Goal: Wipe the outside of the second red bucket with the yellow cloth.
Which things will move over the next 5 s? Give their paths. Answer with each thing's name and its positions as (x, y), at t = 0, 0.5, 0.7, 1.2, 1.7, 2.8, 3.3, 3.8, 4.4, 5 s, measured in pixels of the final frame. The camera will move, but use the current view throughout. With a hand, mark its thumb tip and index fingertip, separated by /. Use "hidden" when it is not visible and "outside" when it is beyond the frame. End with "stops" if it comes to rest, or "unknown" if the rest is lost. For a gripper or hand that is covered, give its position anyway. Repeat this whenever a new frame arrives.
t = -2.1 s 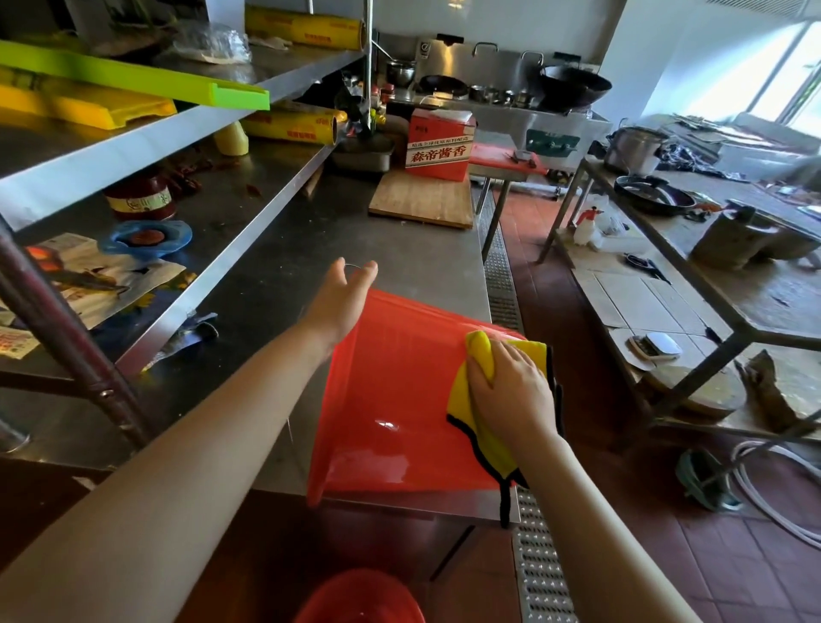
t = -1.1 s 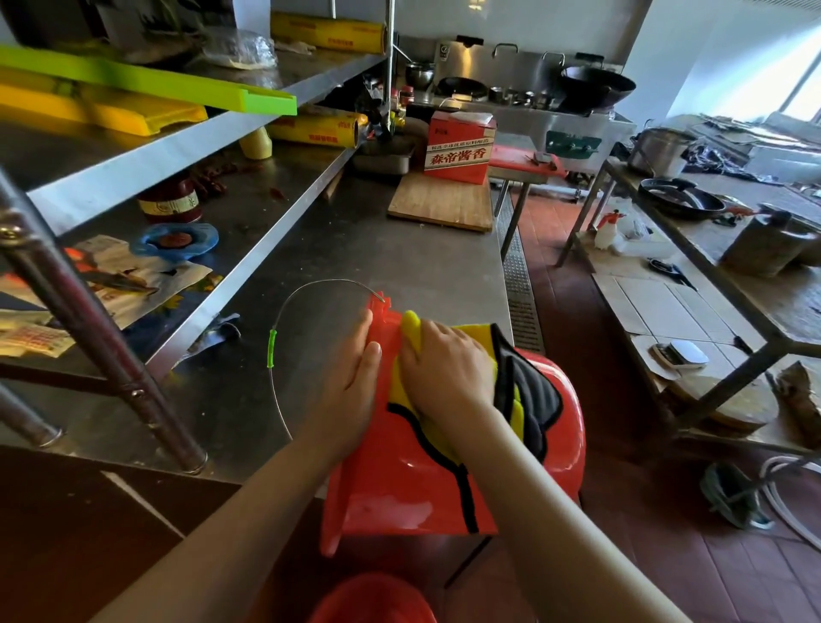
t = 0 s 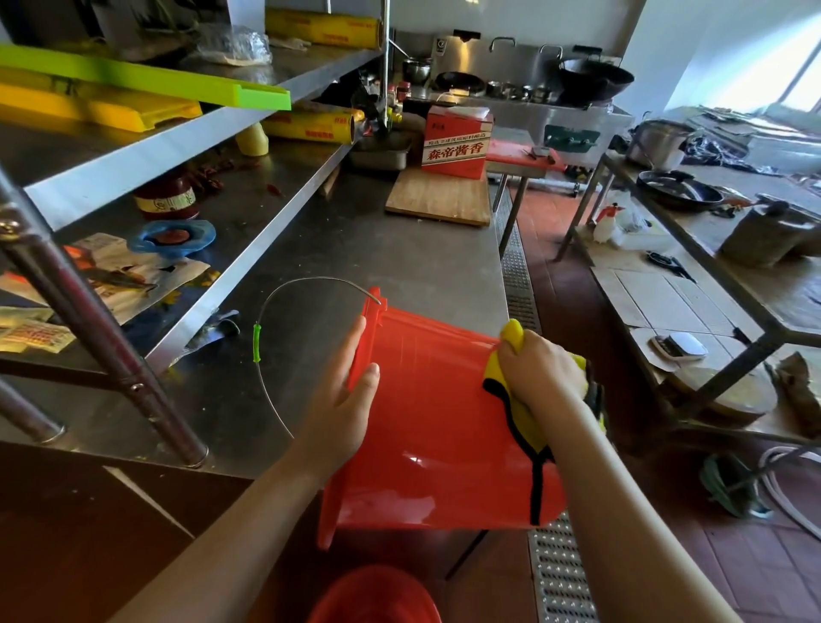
red plastic bucket: (439, 419) (406, 403) (393, 398) (366, 370) (359, 361) (401, 350) (372, 358) (393, 349) (366, 355) (377, 346)
yellow cloth with black trim: (536, 392) (413, 354) (439, 353) (482, 387) (500, 395) hidden (480, 421) (502, 422) (482, 389) (499, 418)
left hand: (374, 362)/(365, 315) (341, 333)/(336, 293) (334, 321)/(335, 283) (303, 289)/(320, 260) (453, 341)/(449, 310) (484, 348)/(476, 318) (486, 348)/(478, 319) (484, 352)/(477, 322) stops
right hand: (508, 330)/(518, 347) (364, 288)/(380, 309) (402, 294)/(415, 316) (478, 327)/(478, 342) (497, 350)/(490, 354) unknown

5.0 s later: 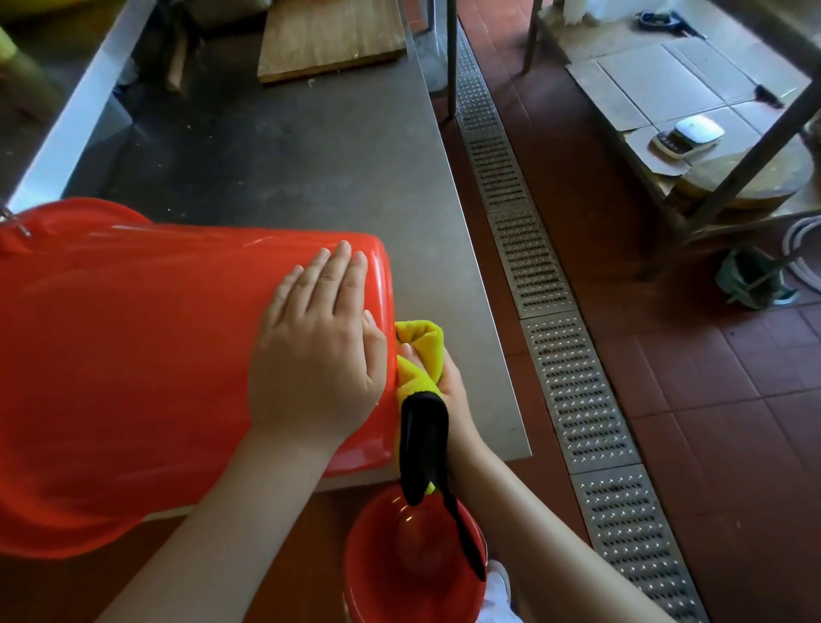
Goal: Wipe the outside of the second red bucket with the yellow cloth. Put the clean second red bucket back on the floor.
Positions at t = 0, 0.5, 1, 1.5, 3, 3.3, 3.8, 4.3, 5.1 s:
red plastic bucket: (173, 366) (157, 384) (141, 392) (156, 397) (77, 417) outside (46, 404) (185, 373) (111, 544)
yellow cloth with black trim: (421, 398) (469, 386) (476, 390) (467, 395) stops
left hand: (360, 310)/(347, 251) (358, 322)/(345, 262) (359, 323)/(347, 264) (356, 319)/(357, 262) outside outside (60, 460)/(67, 372) (34, 394)/outside outside
right hand: (395, 345)/(393, 338) (436, 339)/(452, 341) (412, 383)/(435, 348) (441, 313)/(447, 277) outside outside (79, 280)/(169, 206) (345, 326)/(387, 222) (350, 506)/(370, 378)

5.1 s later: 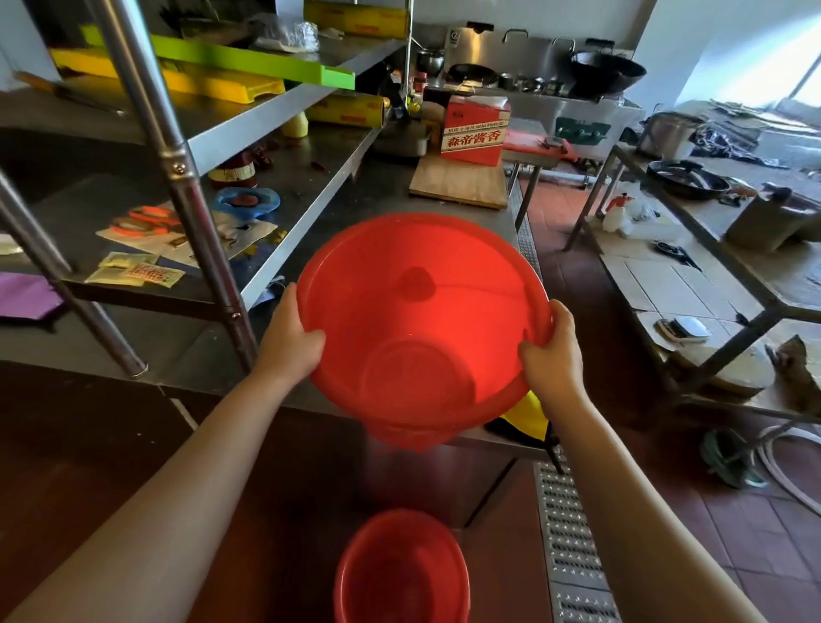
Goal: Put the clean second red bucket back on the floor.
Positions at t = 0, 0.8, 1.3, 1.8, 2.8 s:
red plastic bucket: (421, 331) (238, 475) (221, 552) (234, 569) (254, 579)
left hand: (323, 332)/(318, 286) (96, 467)/(86, 389) (116, 536)/(122, 472) (174, 539)/(176, 512) (199, 569)/(196, 544)
right hand: (526, 348)/(547, 302) (382, 507)/(422, 451) (322, 584)/(352, 538) (311, 590)/(325, 567) (304, 583)/(328, 564)

